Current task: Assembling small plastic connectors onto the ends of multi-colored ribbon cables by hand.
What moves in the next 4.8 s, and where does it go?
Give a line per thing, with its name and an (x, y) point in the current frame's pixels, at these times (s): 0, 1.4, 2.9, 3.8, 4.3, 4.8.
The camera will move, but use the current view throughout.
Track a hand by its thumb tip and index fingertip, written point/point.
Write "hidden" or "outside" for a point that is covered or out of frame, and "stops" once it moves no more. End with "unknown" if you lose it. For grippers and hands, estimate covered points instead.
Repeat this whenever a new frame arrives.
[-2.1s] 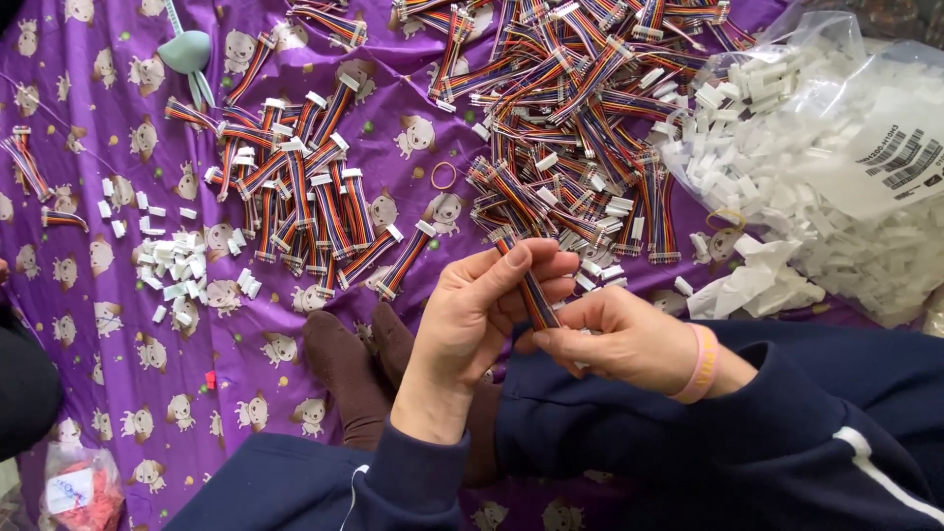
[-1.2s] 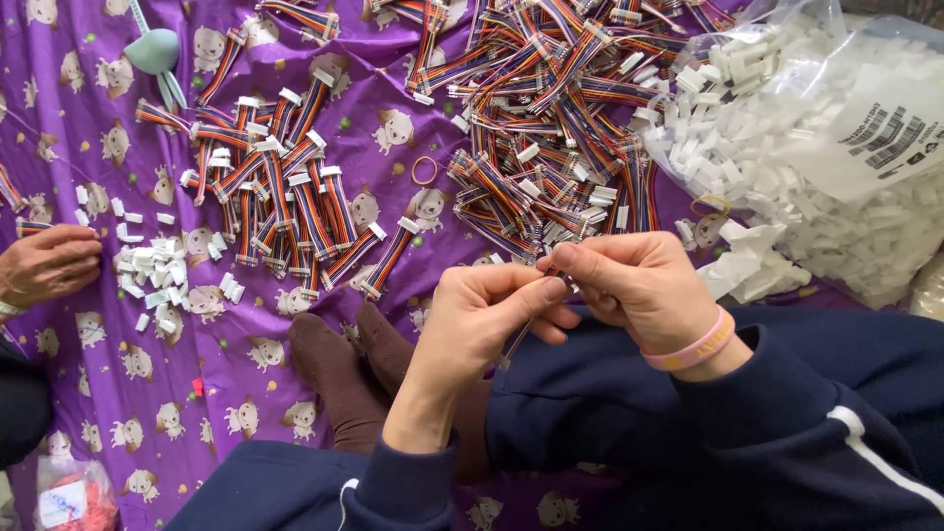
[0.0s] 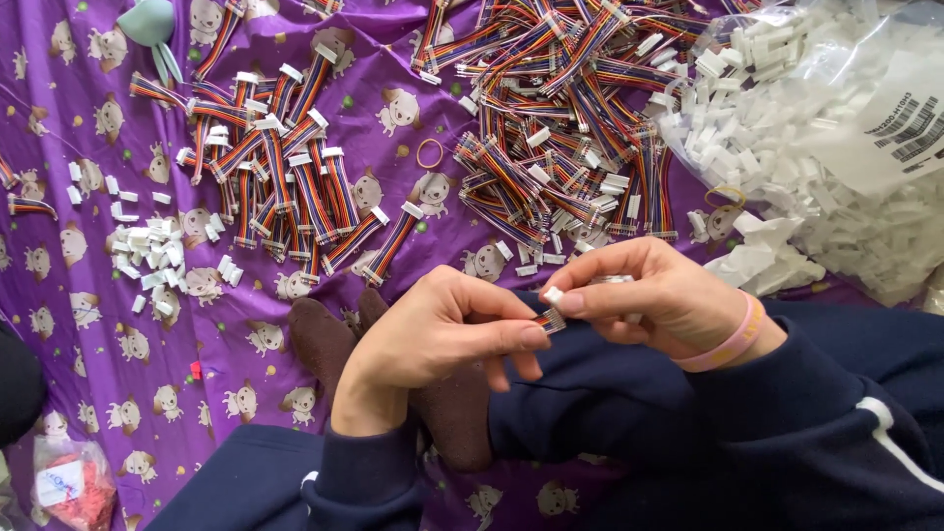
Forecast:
multi-colored ribbon cable: (519, 327) (517, 317) (520, 291) (411, 239) (349, 210) (349, 210)
multi-colored ribbon cable: hidden hidden hidden hidden (600, 200) (584, 232)
handful of white plastic connectors: (619, 289) (610, 281) (605, 277) (685, 235) hidden hidden
small white plastic connector: (553, 295) (550, 305) (549, 281) (438, 218) (377, 183) (377, 183)
left hand: (537, 341)/(544, 347) (532, 326)/(535, 341) (532, 294)/(543, 318) (460, 227)/(450, 199) (597, 208)/(604, 184) (555, 244)/(559, 186)
right hand: (576, 310)/(562, 294) (561, 311)/(556, 294) (558, 292)/(556, 277) (695, 152)/(654, 168) (664, 175)/(621, 228) (597, 221)/(608, 272)

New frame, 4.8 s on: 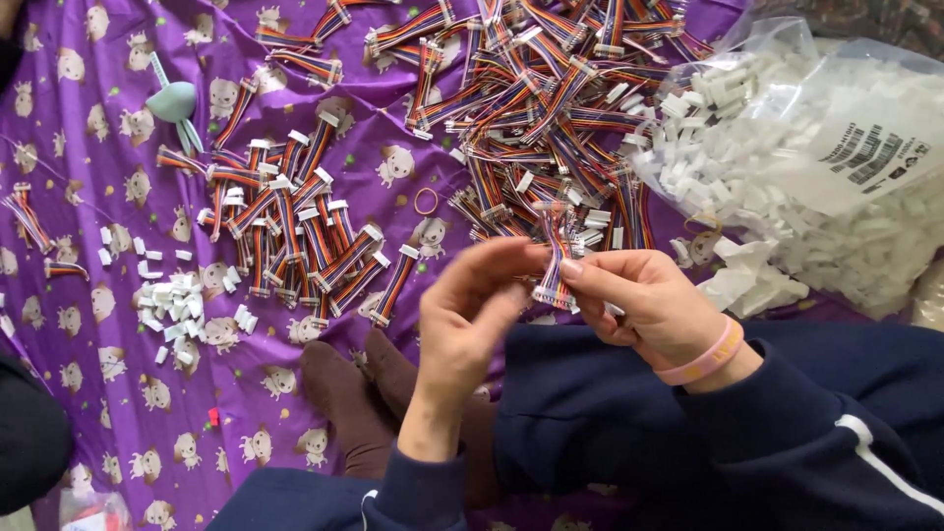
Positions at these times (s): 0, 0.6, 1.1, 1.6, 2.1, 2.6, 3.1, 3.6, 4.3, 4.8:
multi-colored ribbon cable: (555, 274) (536, 318) (543, 304) (515, 278) (505, 256) (493, 274) (536, 335) (516, 339) (526, 338) (503, 344)
multi-colored ribbon cable: (556, 229) (538, 265) (472, 265) (539, 224) stops
left hand: (527, 288)/(526, 235) (509, 258)/(517, 239) (422, 238)/(426, 237) (511, 280)/(519, 288) (521, 291)/(541, 274) (458, 254)/(489, 248) (521, 316)/(544, 326) (507, 311)/(536, 320) (522, 309)/(541, 326) (520, 315)/(543, 311)
right hand: (567, 263)/(582, 310) (533, 338)/(555, 357) (557, 319)/(562, 342) (551, 287)/(570, 344) (573, 296)/(564, 312) (544, 329)/(552, 354) (584, 253)/(567, 257) (560, 256)/(542, 265) (571, 256)/(552, 266) (554, 276)/(531, 287)

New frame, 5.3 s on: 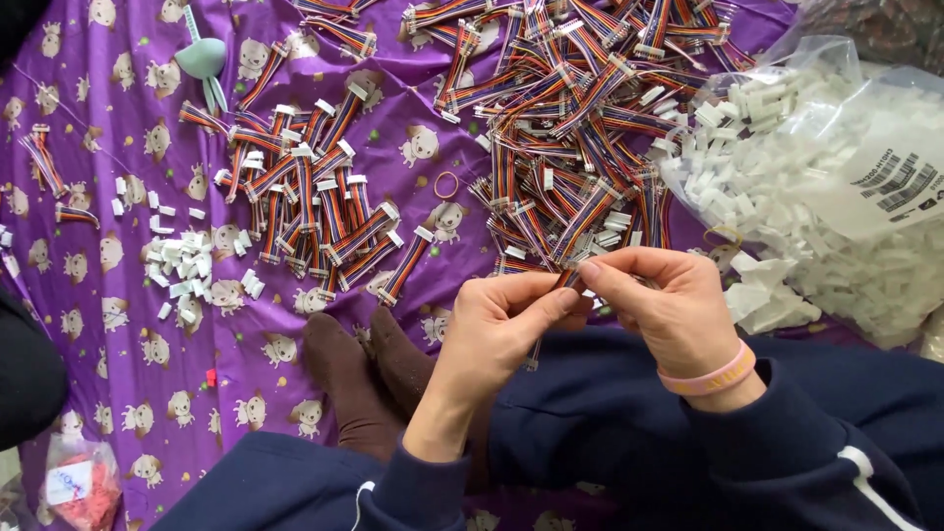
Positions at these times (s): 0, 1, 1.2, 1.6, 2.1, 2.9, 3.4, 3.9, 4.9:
multi-colored ribbon cable: (549, 317) (547, 355) (541, 354) (523, 313) (530, 331) (520, 331) (505, 344) (500, 350) (509, 340)
handful of white plastic connectors: hidden hidden hidden (608, 311) (602, 330) (613, 329) (605, 339) (604, 339) (600, 313)
small white plastic connector: hidden hidden hidden hidden (573, 304) (537, 308) (538, 323) stops
left hand: (568, 296)/(578, 282) (578, 319)/(598, 321) (574, 317)/(590, 327) (536, 310)/(552, 308) (541, 331)/(562, 334) (506, 341)/(521, 347) (510, 343)/(520, 353) (508, 339)/(521, 355) (521, 342)/(524, 355)
right hand: (590, 266)/(586, 271) (586, 280)/(576, 300) (579, 274)/(568, 286) (607, 295)/(564, 255) (579, 312)/(547, 272) (575, 312)/(552, 286) (571, 324)/(542, 305) (571, 327)/(540, 304) (566, 329)/(547, 309)

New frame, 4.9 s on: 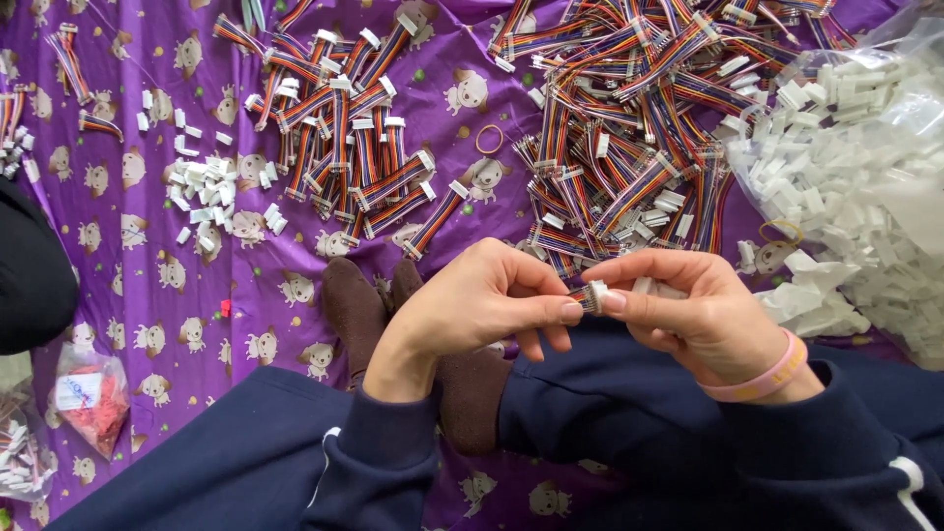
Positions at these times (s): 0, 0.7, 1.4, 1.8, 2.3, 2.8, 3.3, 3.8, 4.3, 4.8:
multi-colored ribbon cable: (549, 310) (554, 291) (581, 293) (567, 298) (567, 302) (568, 288) (576, 276) (456, 183) stops
multi-colored ribbon cable: (710, 209) (710, 209) (710, 209) (710, 209) (710, 209) (710, 209) (710, 209) (710, 209) (712, 215) (671, 215)
handful of white plastic connectors: (656, 292) (652, 289) (670, 280) (662, 293) (659, 296) (665, 287) (660, 283) (932, 235) hidden hidden
small white plastic connector: (596, 295) (593, 285) (613, 275) (602, 291) (600, 297) (604, 286) (602, 274) (465, 148) stops
left hand: (572, 312)/(572, 326) (585, 290)/(577, 302) (603, 279)/(614, 279) (590, 300)/(594, 325) (585, 303)/(573, 327) (584, 286)/(578, 287) (593, 283)/(587, 289) (733, 258)/(685, 249) (677, 260)/(682, 280) (636, 249)/(655, 231)
right hand: (617, 305)/(597, 282) (608, 299)/(592, 279) (631, 289)/(614, 267) (619, 304)/(606, 286) (611, 309)/(599, 293) (620, 295)/(604, 276) (618, 286)/(605, 269) outside/(933, 128) (787, 195)/(759, 228) (641, 276)/(674, 324)

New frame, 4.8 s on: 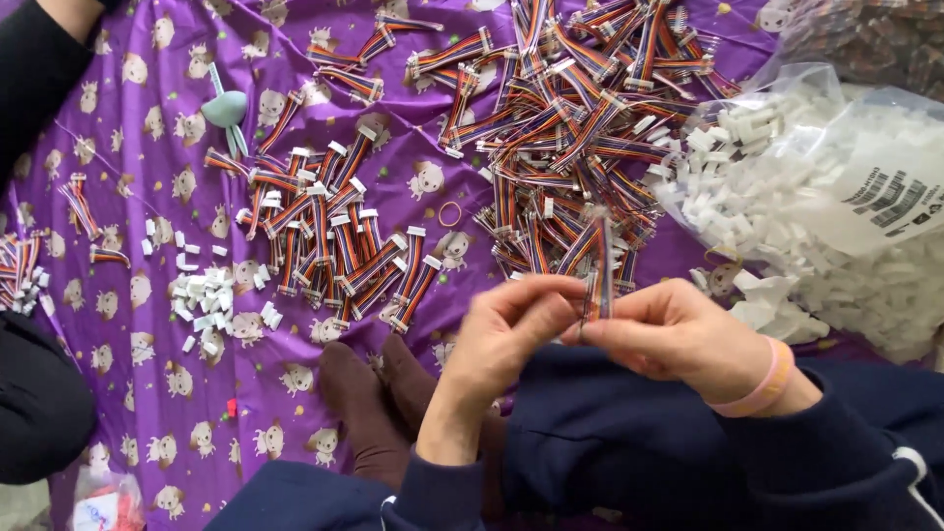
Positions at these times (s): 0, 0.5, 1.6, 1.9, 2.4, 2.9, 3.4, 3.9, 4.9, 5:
multi-colored ribbon cable: (599, 268) (559, 298) (567, 353) (555, 310) (556, 341) (549, 353) (546, 363) (525, 367) stops
handful of white plastic connectors: hidden hidden hidden (632, 315) (630, 324) (624, 349) (628, 347) (619, 335) stops
small white plastic connector: hidden hidden hidden hidden (584, 316) (572, 324) (562, 331) (572, 332) (565, 337) (566, 339)
left hand: (568, 305)/(585, 286) (573, 299)/(596, 292) (597, 323)/(614, 329) (565, 306)/(583, 304) (570, 344)/(582, 350) (568, 334)/(586, 338) (563, 365)/(578, 366) (544, 352)/(554, 365) (538, 360)/(542, 377) (535, 359)/(540, 376)
right hand: (581, 327)/(617, 368) (570, 362)/(583, 384) (601, 291)/(587, 306) (629, 280)/(568, 265) (594, 317)/(562, 308) (590, 299)/(567, 305) (582, 338)/(557, 326) (594, 342)/(562, 326) (584, 343)/(562, 329) (585, 345)/(563, 330)

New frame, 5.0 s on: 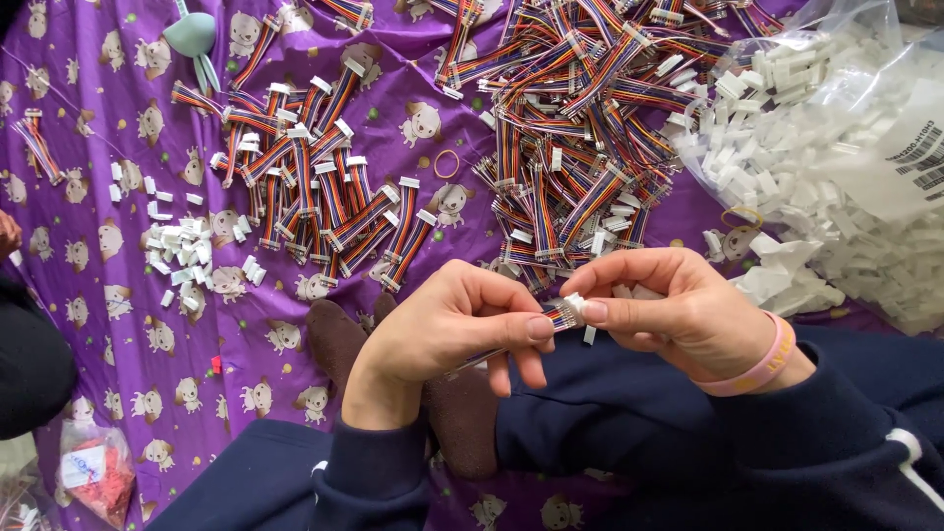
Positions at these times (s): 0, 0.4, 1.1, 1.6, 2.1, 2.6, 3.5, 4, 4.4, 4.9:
multi-colored ribbon cable: (524, 333) (522, 332) (524, 327) (527, 321) (531, 308) (534, 307) (535, 307) (544, 297) (545, 282) (553, 273)
handful of white plastic connectors: (637, 295) (635, 294) (634, 295) (632, 293) (621, 295) (627, 292) (625, 301) (636, 287) (641, 279) (660, 318)
small white plastic connector: (575, 304) (569, 301) (571, 297) (568, 299) (561, 290) (568, 285) (566, 299) (573, 285) (582, 273) (590, 267)
left hand: (541, 328)/(546, 345) (543, 327)/(545, 347) (547, 324)/(548, 342) (545, 318)/(544, 342) (551, 308)/(556, 331) (543, 309)/(550, 329) (546, 311)/(540, 318) (533, 289)/(542, 289) (570, 287)/(570, 265) (562, 284)/(568, 280)
right hand: (596, 311)/(572, 295) (591, 309)/(568, 292) (593, 305)/(572, 286) (581, 305)/(569, 295) (575, 300)/(563, 288) (582, 298)/(571, 281) (574, 310)/(565, 298) (586, 297)/(572, 281) (597, 282)/(586, 266) (604, 273)/(590, 257)

